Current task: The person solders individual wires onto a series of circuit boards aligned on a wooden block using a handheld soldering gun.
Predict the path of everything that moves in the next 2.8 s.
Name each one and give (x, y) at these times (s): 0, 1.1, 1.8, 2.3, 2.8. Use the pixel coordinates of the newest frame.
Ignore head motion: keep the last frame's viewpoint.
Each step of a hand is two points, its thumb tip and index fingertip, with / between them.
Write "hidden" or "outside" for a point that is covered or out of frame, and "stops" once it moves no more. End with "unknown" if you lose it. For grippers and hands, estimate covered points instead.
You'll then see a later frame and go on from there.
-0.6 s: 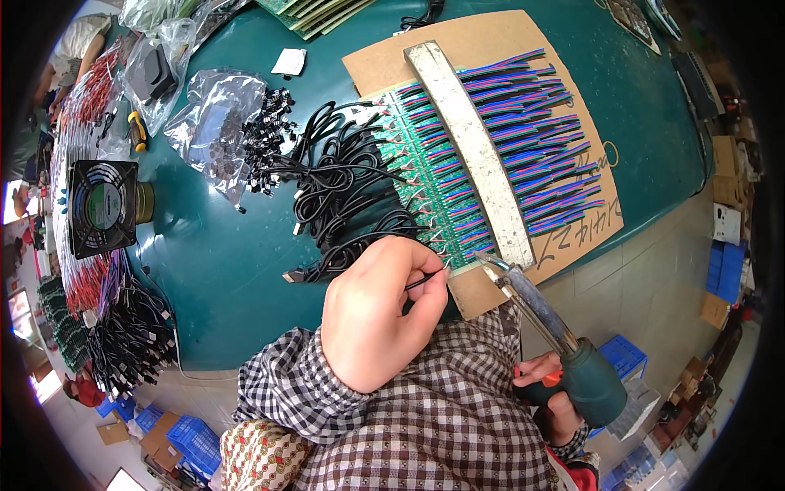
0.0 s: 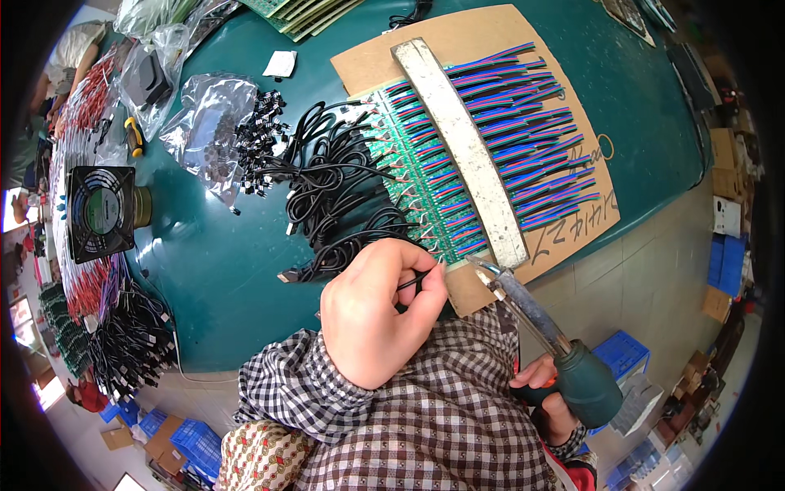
green-handled soldering gun: (562, 349) (558, 351) (550, 355) stops
right hand: (546, 403)/(538, 366) (540, 406)/(532, 382) (516, 406)/(525, 381) (512, 397)/(521, 381) (505, 406)/(520, 383)

